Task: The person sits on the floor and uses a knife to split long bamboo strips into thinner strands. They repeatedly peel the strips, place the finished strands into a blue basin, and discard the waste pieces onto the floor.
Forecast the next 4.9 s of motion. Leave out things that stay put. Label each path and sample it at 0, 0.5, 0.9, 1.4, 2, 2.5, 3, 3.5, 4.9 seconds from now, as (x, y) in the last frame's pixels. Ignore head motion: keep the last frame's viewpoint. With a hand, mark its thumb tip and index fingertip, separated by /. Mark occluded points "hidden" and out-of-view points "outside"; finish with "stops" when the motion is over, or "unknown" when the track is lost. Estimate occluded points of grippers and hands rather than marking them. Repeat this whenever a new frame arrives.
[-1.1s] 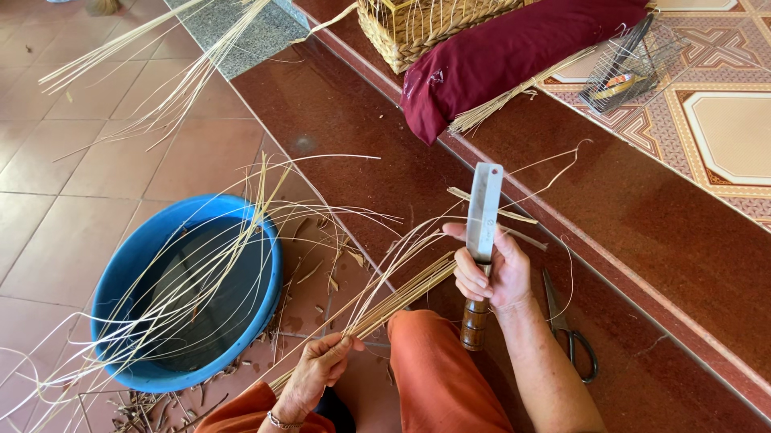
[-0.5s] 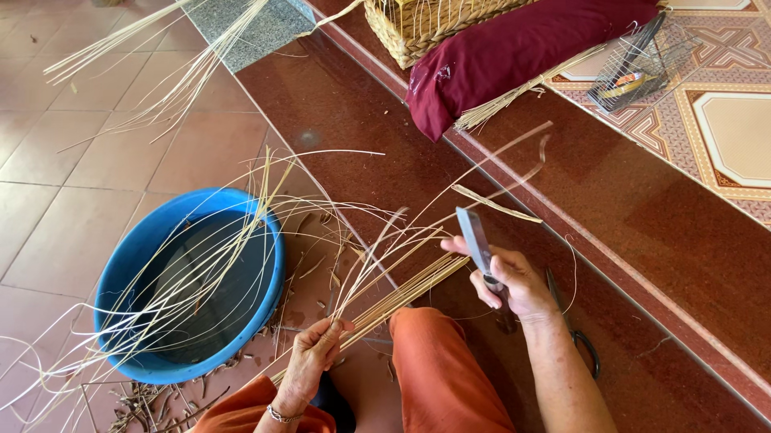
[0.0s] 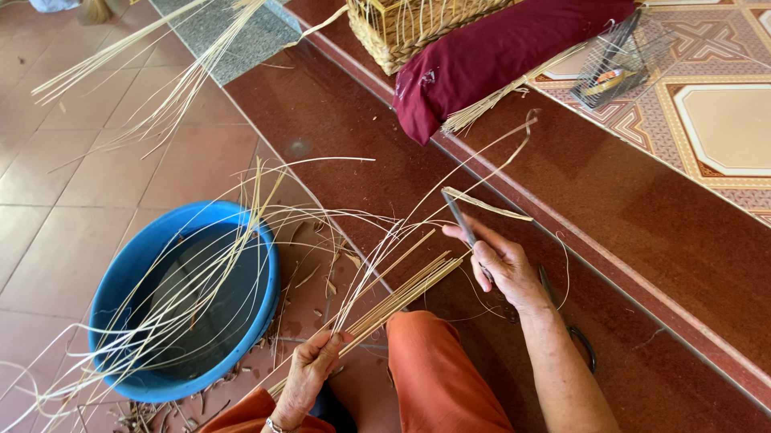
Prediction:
wooden-handled knife: (475, 247) (489, 259) (528, 251) (462, 247) (463, 240) (589, 219) (580, 227) (560, 196) (509, 302)
small bunch of thin split bamboo strands: (376, 260) (376, 254) (379, 251) (384, 259) (389, 264) (393, 262) (405, 253) (408, 255) (354, 242)
left hand: (338, 338)/(352, 343) (334, 335)/(347, 337) (336, 336)/(351, 341) (342, 340)/(357, 348) (341, 340)/(357, 351) (339, 350)/(352, 357) (335, 348)/(350, 354) (334, 350)/(347, 357) (330, 327)/(349, 322)
right hand: (478, 241)/(461, 215) (507, 239)/(458, 233) (564, 229)/(525, 204) (473, 249)/(471, 207) (459, 252)/(456, 226) (629, 208)/(604, 180) (606, 198)/(559, 184) (557, 203)/(558, 190) (499, 310)/(523, 283)

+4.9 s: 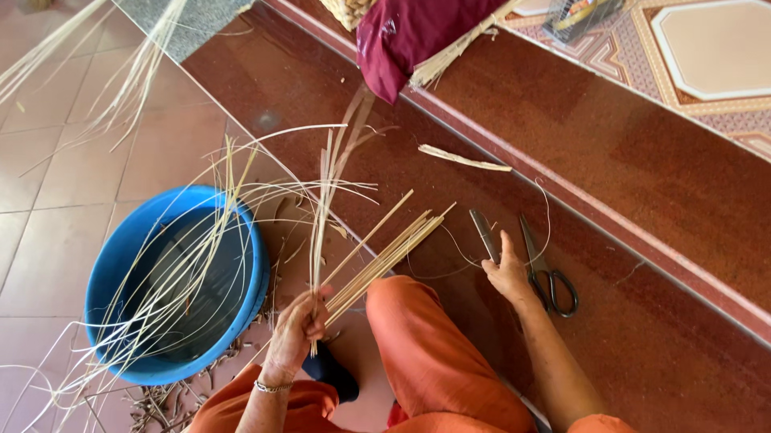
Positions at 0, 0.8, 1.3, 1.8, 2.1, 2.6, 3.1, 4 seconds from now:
wooden-handled knife: (493, 250) (491, 277) (512, 280) (509, 268) (516, 271) (478, 245) (437, 218) (319, 272)
small bunch of thin split bamboo strands: (323, 210) (521, 121) (559, 70) (524, 83) stops
long bamboo strip: (352, 254) (352, 254) (352, 254) (352, 254) (352, 254) (254, 375) (212, 336) (198, 421)
left hand: (309, 298)/(329, 291) (456, 180)/(465, 174) (507, 108)/(516, 94) (406, 174)/(407, 166) (332, 278)/(325, 272) (307, 296)/(307, 297) (256, 294)/(253, 293) (282, 310)/(283, 303)
right hand: (484, 260)/(506, 230) (489, 286)/(494, 267) (504, 277)/(506, 268) (507, 275)/(508, 255) (503, 271)/(507, 258) (469, 213)/(471, 209) (411, 174)/(413, 188) (299, 282)/(299, 283)

